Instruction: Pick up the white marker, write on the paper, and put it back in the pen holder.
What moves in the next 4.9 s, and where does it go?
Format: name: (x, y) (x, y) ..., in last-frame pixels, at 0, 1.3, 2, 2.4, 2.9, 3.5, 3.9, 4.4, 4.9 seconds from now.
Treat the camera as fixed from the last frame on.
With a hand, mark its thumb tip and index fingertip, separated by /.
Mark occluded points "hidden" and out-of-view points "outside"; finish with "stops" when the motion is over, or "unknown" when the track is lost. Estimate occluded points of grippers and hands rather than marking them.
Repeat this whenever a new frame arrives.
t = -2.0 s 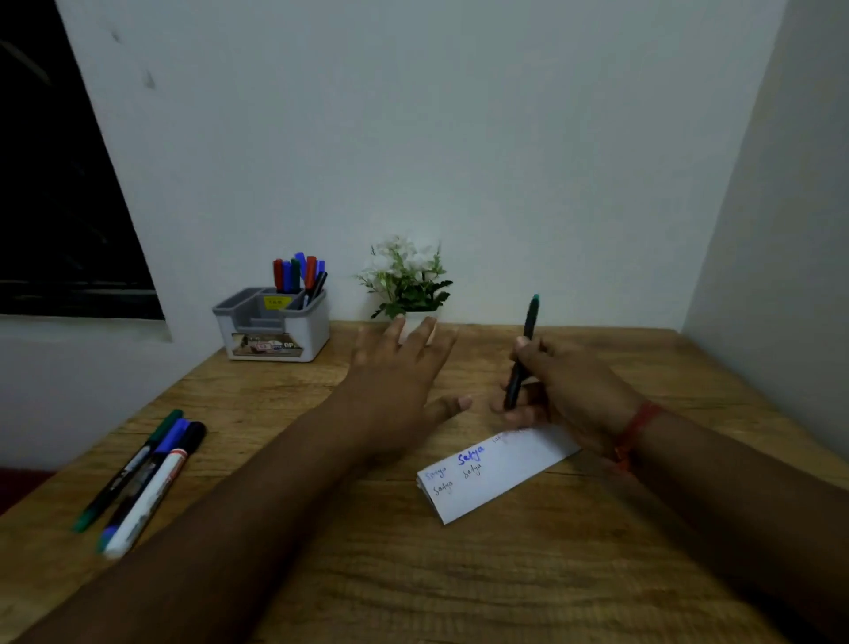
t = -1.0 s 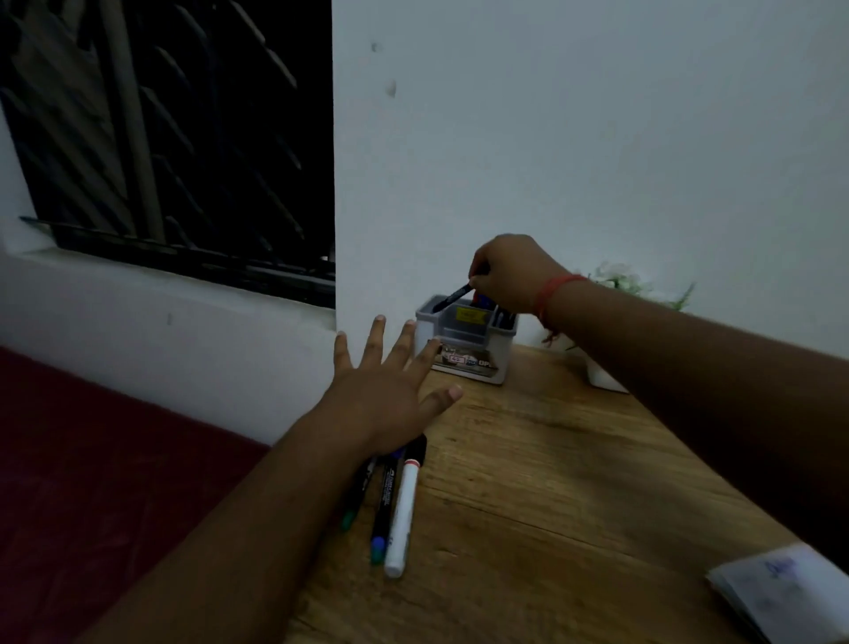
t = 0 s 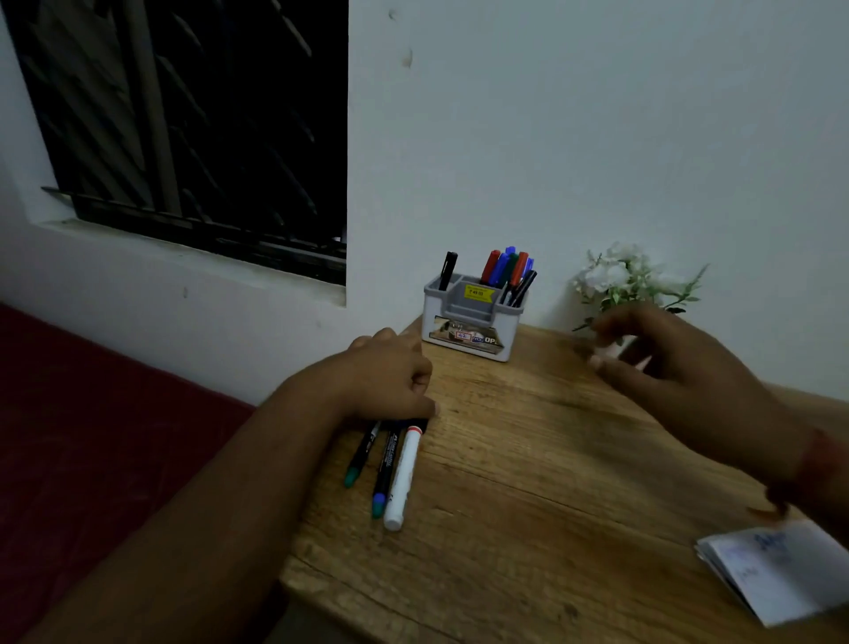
white whiteboard marker: (406, 467) (834, 422) outside outside outside outside outside outside outside
black marker cap: (418, 421) (712, 398) (739, 427) (763, 420) (731, 430) (698, 441) (677, 447) stops
left hand: (445, 402)/(420, 397) (703, 376)/(702, 379) (729, 409)/(724, 428) (751, 405)/(749, 425) (621, 354)/(630, 370) (708, 445)/(685, 407) (734, 462)/(704, 375) (795, 530)/(759, 429) (781, 523)/(757, 429)
right hand: (594, 361)/(588, 336) (818, 410)/(811, 415) (789, 438)/(790, 437) (806, 425)/(819, 431) outside (812, 430)/(818, 435) outside/(843, 467) outside (847, 540)/(845, 551)

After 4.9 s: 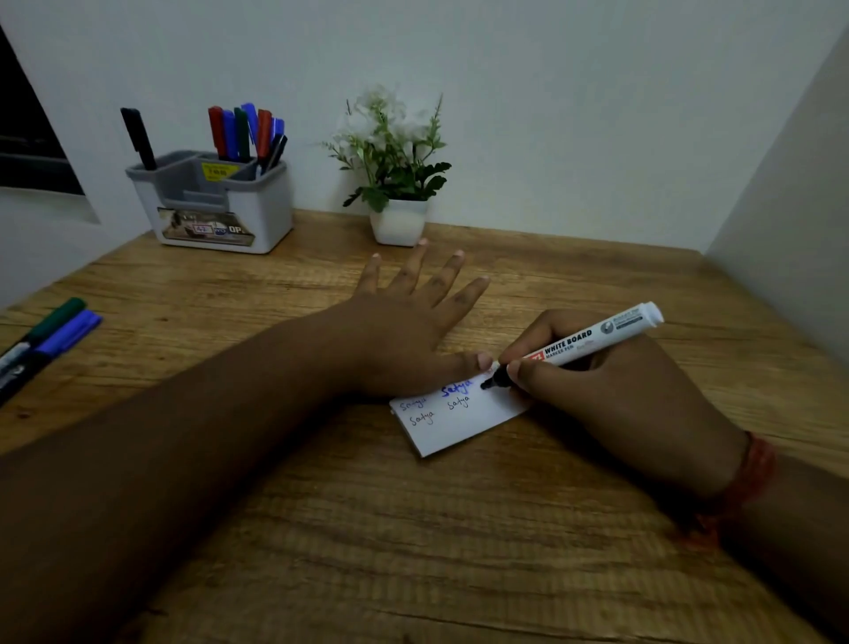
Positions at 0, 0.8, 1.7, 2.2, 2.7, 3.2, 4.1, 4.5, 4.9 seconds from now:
white whiteboard marker: (576, 345) (580, 345) (595, 342) (597, 337) (623, 312) (608, 248) (585, 274) (575, 281) (572, 282)
black marker cap: (411, 308) (411, 308) (411, 308) (411, 308) (411, 308) (411, 308) (463, 282) (472, 289) (486, 294)
left hand: (487, 359)/(486, 274) (488, 360)/(485, 273) (488, 360)/(486, 272) (487, 360)/(487, 272) (490, 357)/(487, 272) (429, 321)/(433, 260) (463, 300)/(486, 278) (472, 310)/(496, 281) (477, 314)/(491, 297)
right hand: (508, 361)/(504, 372) (515, 362)/(512, 370) (528, 360)/(524, 371) (531, 355)/(528, 363) (556, 319)/(550, 329) (551, 264)/(561, 251) (546, 273)/(545, 275) (538, 284)/(539, 285) (553, 289)/(536, 291)

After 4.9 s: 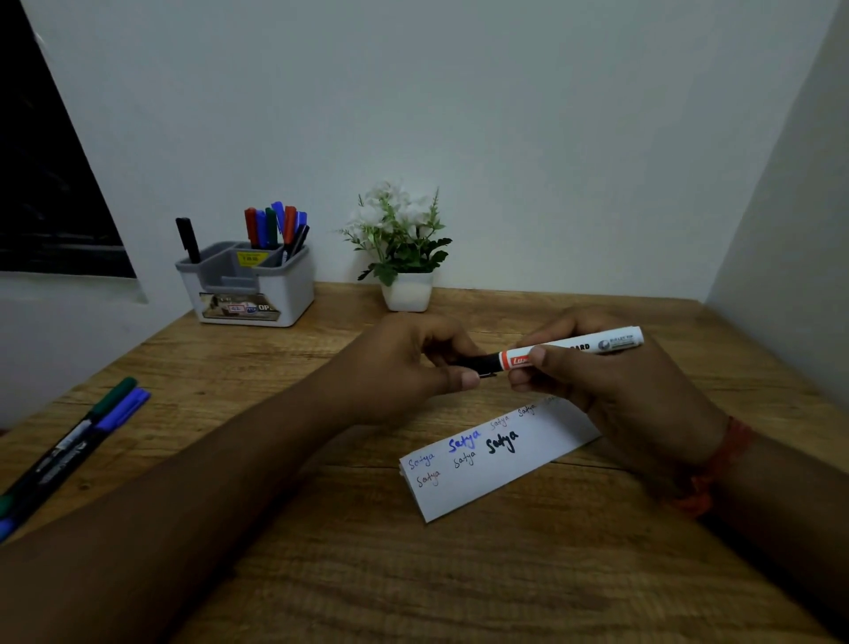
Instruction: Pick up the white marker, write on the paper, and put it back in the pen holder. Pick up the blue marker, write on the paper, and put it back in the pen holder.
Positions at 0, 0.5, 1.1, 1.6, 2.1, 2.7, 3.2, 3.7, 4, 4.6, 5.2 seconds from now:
white whiteboard marker: (557, 349) (541, 324) (337, 282) (201, 224) (193, 248) (181, 255) stops
black marker cap: (479, 364) (469, 337) (349, 331) (215, 195) (189, 228) (168, 241) stops
blue marker with black barrel: (74, 458) (74, 458) (74, 458) (74, 458) (74, 458) (74, 458) (85, 446) (426, 313) (500, 315) (526, 330) (577, 309)
blue marker cap: (125, 409) (125, 409) (125, 409) (125, 409) (125, 409) (125, 409) (152, 388) (401, 273) (454, 327) (460, 337) (451, 351)
left hand: (475, 380)/(485, 365) (469, 358)/(481, 313) (241, 335)/(240, 261) (153, 336)/(153, 272) (151, 340)/(158, 286) (143, 374)/(130, 374) (183, 354)/(166, 361) (393, 240)/(404, 245) (438, 324)/(441, 331) (457, 320)/(448, 348) (459, 349)/(462, 340)
right hand: (538, 358)/(526, 357) (528, 317)/(514, 330) (327, 313)/(334, 305) (211, 203)/(220, 201) (212, 215)/(192, 197) (198, 296)/(183, 269) (339, 381)/(317, 367) (454, 334)/(449, 306) (515, 303)/(521, 303) (480, 332)/(482, 330) (523, 306)/(530, 307)

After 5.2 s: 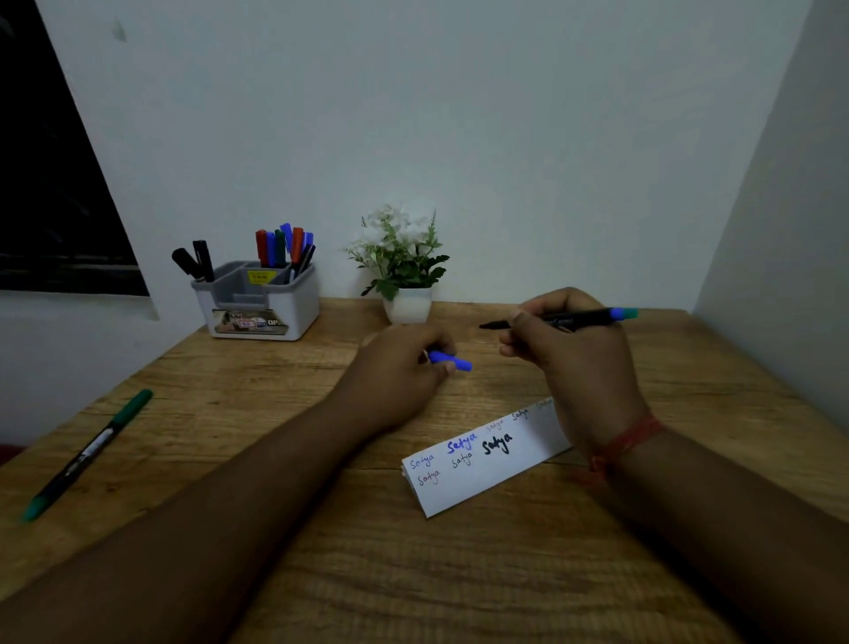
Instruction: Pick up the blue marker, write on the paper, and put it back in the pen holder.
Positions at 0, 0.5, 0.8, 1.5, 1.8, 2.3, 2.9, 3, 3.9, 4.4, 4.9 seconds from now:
blue marker with black barrel: (561, 319) (569, 315) (593, 382) (603, 410) (604, 409) (598, 406) (601, 402) (599, 402) (605, 399) (608, 395) (616, 385)
blue marker cap: (450, 360) (441, 384) stops
left hand: (457, 359)/(460, 350) (462, 368)/(448, 295) (472, 384)/(461, 308) (494, 416)/(490, 341) stops
right hand: (515, 317)/(521, 318) (521, 313)/(515, 310) (528, 388)/(526, 378) (531, 428)/(531, 422) (539, 423)/(537, 418) (534, 428)/(536, 426) (540, 428)/(543, 426) (540, 426)/(542, 426) (544, 423)/(548, 423) (549, 421)/(551, 421) (554, 412)/(557, 411)

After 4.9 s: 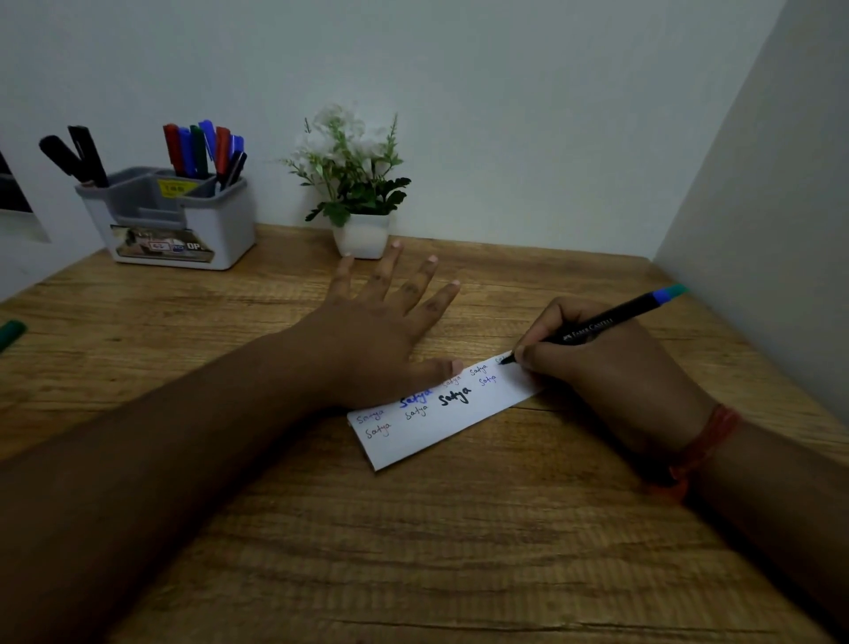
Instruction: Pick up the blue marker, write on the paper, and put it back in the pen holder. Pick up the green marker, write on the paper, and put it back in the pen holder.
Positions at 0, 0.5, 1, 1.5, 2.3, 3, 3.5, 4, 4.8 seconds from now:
blue marker with black barrel: (596, 324) (617, 294) (572, 289) (564, 290) (528, 300) (378, 247) (152, 124) (117, 132) (106, 175)
blue marker cap: hidden (396, 322) (413, 303) (434, 303) (459, 309) (370, 308) (216, 198) (80, 101) (4, 137)
green marker with black barrel: (4, 340) (4, 340) (4, 340) (4, 340) (4, 340) (4, 340) (4, 340) (4, 340) outside
green marker cap: (11, 333) (11, 333) (11, 333) (11, 333) (11, 333) hidden hidden hidden outside
left hand: (457, 364)/(457, 277) (412, 323)/(411, 260) (417, 308)/(425, 296) (435, 312)/(448, 295) (456, 317)/(474, 304) (256, 300)/(259, 211) (52, 286)/(57, 208) (33, 288)/(45, 220) (10, 335)/outside
right hand: (522, 354)/(525, 354) (535, 300)/(539, 284) (524, 302)/(518, 282) (528, 299)/(510, 286) (491, 312)/(496, 302) (353, 270)/(362, 267) (144, 111)/(166, 125) (112, 132)/(102, 120) (235, 310)/(212, 296)

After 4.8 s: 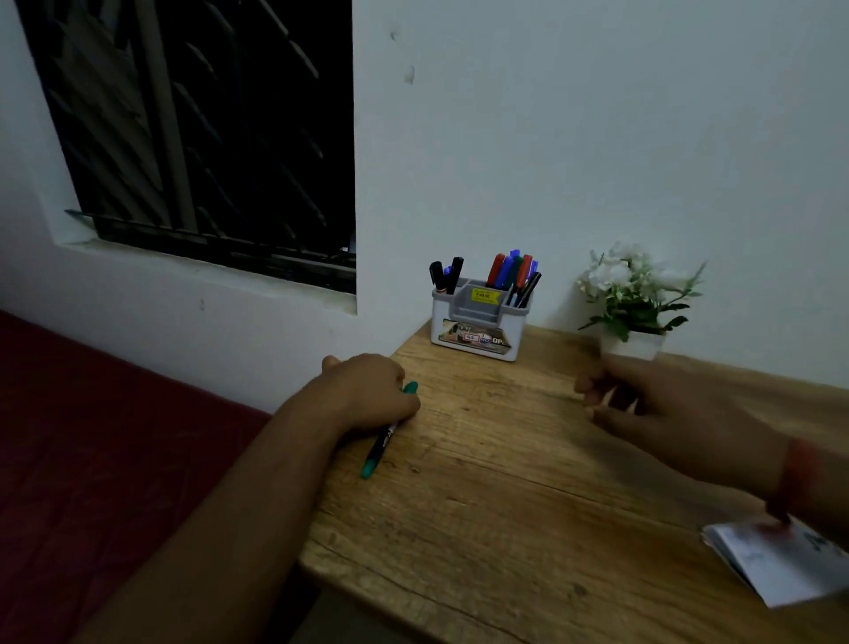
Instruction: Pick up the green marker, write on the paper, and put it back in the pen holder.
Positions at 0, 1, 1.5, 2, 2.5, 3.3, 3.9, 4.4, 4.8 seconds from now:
green marker with black barrel: (387, 432) (817, 408) outside outside outside outside outside outside outside
green marker cap: (410, 389) (751, 389) (796, 427) (732, 426) (699, 435) hidden hidden hidden hidden
left hand: (413, 394)/(393, 401) (735, 377)/(725, 389) (763, 399)/(737, 438) (734, 423)/(732, 417) (762, 437)/(732, 370) (791, 501)/(774, 415) (821, 517)/(783, 424) (821, 517)/(785, 424) (830, 522)/(787, 422)
right hand: (587, 410)/(578, 397) (835, 425)/(835, 416) (828, 431)/(833, 434) outside outside/(848, 420) outside outside outside outside

